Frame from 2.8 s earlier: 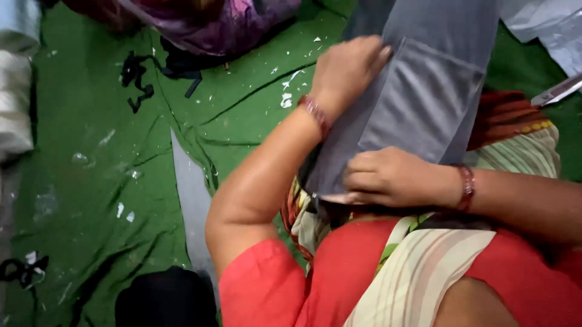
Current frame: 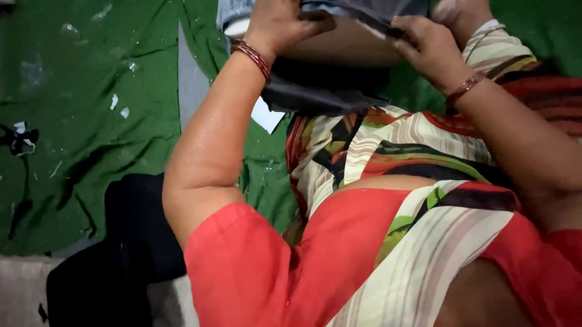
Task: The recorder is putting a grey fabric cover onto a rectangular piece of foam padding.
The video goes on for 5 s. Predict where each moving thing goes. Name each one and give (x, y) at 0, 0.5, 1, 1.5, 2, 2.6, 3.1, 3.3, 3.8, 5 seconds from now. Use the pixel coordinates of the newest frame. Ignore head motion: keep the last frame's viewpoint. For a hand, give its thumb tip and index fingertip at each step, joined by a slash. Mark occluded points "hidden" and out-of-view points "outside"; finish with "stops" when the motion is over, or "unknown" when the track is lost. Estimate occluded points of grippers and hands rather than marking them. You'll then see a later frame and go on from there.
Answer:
grey fabric zip cover: (341, 18) (372, 6) outside outside outside outside outside outside outside outside
white foam padding: (336, 47) (339, 48) (362, 30) (399, 30) (430, 29) (434, 33) (450, 45) (444, 39) outside (554, 32)
right hand: (397, 48)/(396, 27) (403, 75)/(401, 63) outside (467, 26)/outside (482, 18)/outside outside outside outside (411, 5)/outside (530, 45)/(575, 1)

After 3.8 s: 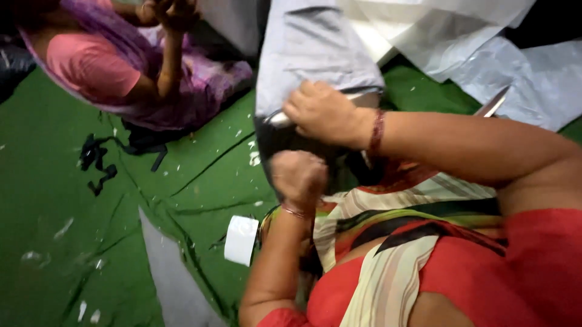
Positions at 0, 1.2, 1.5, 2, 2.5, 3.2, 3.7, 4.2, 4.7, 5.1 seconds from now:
grey fabric zip cover: (314, 68) (364, 92) (358, 101) (367, 113) (370, 113) (381, 121) (373, 115) (376, 117) (372, 114) (379, 118)
white foam padding: (350, 104) (382, 116) (378, 135) (420, 131) (438, 138) (443, 143) hidden hidden hidden (453, 154)
left hand: (326, 159)/(320, 156) (349, 123)/(352, 103) (349, 139)/(356, 117) (370, 152)/(377, 123) (383, 158)/(390, 135) (397, 154)/(390, 126) (415, 163)/(419, 147) (415, 164)/(427, 154) (410, 162)/(423, 143) (406, 169)/(421, 136)
right hand: (300, 130)/(292, 111) (376, 127)/(379, 101) (378, 129)/(384, 115) (396, 156)/(391, 139) (399, 158)/(396, 166) (408, 155)/(414, 174) (428, 157)/(438, 169) (437, 164)/(436, 172) (437, 166)/(437, 173) (420, 171)/(422, 187)

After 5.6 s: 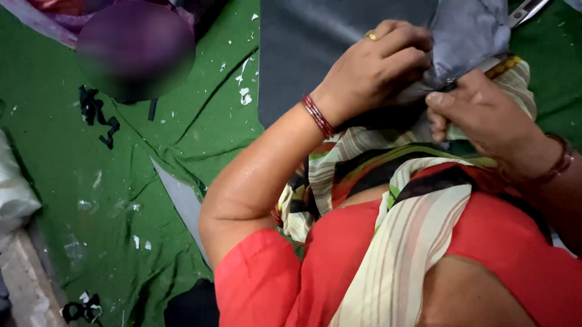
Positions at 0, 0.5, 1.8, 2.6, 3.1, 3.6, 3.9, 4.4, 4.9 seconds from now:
grey fabric zip cover: (364, 27) (373, 41) (326, 42) (337, 26) (311, 38) (315, 39) (316, 37) (326, 28) (324, 32)
white foam padding: (472, 63) (462, 58) (419, 70) (395, 65) (399, 69) (409, 68) (404, 69) (402, 72) (395, 71)
left hand: (418, 78)/(428, 59) (372, 86)/(369, 67) (372, 72)/(372, 52) (325, 29)/(329, 28) (381, 33)/(375, 28) (397, 24)/(394, 28) (399, 25)/(391, 22) (398, 37)/(391, 27) (396, 35)/(390, 29)
right hand: (435, 100)/(437, 113) (424, 94)/(440, 88) (394, 45)/(384, 24) (403, 42)/(396, 22) (395, 34)/(391, 22) (444, 61)/(395, 45) (421, 65)/(415, 47) (421, 56)/(426, 46) (408, 59)/(413, 42)

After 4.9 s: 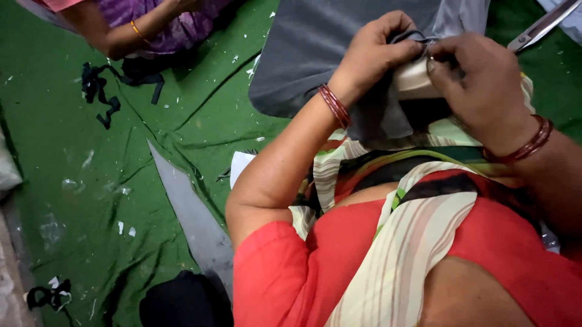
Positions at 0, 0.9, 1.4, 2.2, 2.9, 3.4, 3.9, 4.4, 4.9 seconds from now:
grey fabric zip cover: (350, 36) (358, 38) (356, 36) (371, 9) (372, 23) (358, 37) (348, 40) (347, 40) (366, 52)
white foam padding: (416, 82) (411, 92) (407, 87) (410, 98) (423, 89) (415, 94) (418, 93) (414, 89) (439, 86)
left hand: (420, 47)/(414, 40) (420, 69)/(421, 41) (410, 62)/(407, 64) (387, 79)/(397, 74) (411, 64)/(408, 59) (415, 62)/(413, 54) (420, 75)/(413, 55) (413, 70)/(415, 62) (410, 96)/(405, 86)
right hand: (433, 71)/(440, 54) (432, 79)/(439, 68) (425, 81)/(435, 70) (396, 82)/(404, 69) (447, 89)/(444, 77) (436, 85)/(443, 79) (435, 77)/(439, 68) (439, 79)/(431, 69) (429, 108)/(421, 107)

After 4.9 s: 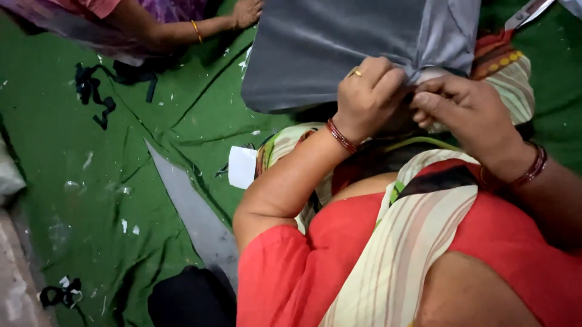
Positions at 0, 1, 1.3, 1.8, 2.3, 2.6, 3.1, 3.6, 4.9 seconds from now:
grey fabric zip cover: (359, 44) (359, 12) (355, 16) (355, 4) outside (358, 10) (365, 24) (362, 32) (348, 31)
white foam padding: (434, 75) hidden hidden hidden hidden hidden hidden hidden (413, 66)
left hand: (405, 87)/(400, 77) (398, 82)/(398, 71) (405, 96)/(406, 88) (405, 70)/(403, 60) (421, 77)/(420, 70) (425, 88)/(422, 81) (422, 110)/(420, 101) (408, 114)/(409, 104) outside
right hand: (425, 98)/(416, 97) (407, 66)/(401, 63) (402, 69)/(400, 69) (414, 55)/(412, 37) (423, 50)/(421, 40) (430, 50)/(425, 46) (430, 63)/(429, 53) (420, 75)/(413, 61) (425, 52)/(431, 50)

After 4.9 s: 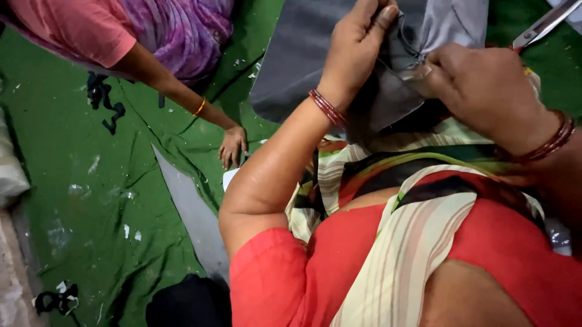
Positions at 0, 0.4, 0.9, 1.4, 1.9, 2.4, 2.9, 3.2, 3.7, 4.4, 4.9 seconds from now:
grey fabric zip cover: (355, 45) (330, 40) (338, 30) (356, 19) (363, 30) (369, 42) (366, 55) (372, 59) (356, 52) (359, 52) (365, 54)
white foam padding: (418, 82) (429, 70) (424, 70) (420, 75) (432, 82) hidden hidden hidden hidden hidden (434, 73)
left hand: (393, 9)/(390, 8) (385, 25)/(379, 13) (376, 35)/(377, 26) (378, 45)/(382, 38) (401, 84)/(405, 58) (420, 82)/(419, 70) (420, 103)/(422, 93) (422, 108)/(423, 100) (413, 82)/(430, 64) (416, 87)/(422, 76) (401, 48)/(401, 39)
right hand: (431, 69)/(437, 66) (430, 37)/(438, 25) (435, 34)/(432, 31) (435, 47)/(443, 43) (448, 62)/(451, 62) (436, 80)/(441, 76) (435, 99)/(434, 90) (431, 105)/(430, 103) (432, 98)/(430, 101) (437, 110)/(439, 109) (443, 92)/(468, 35)

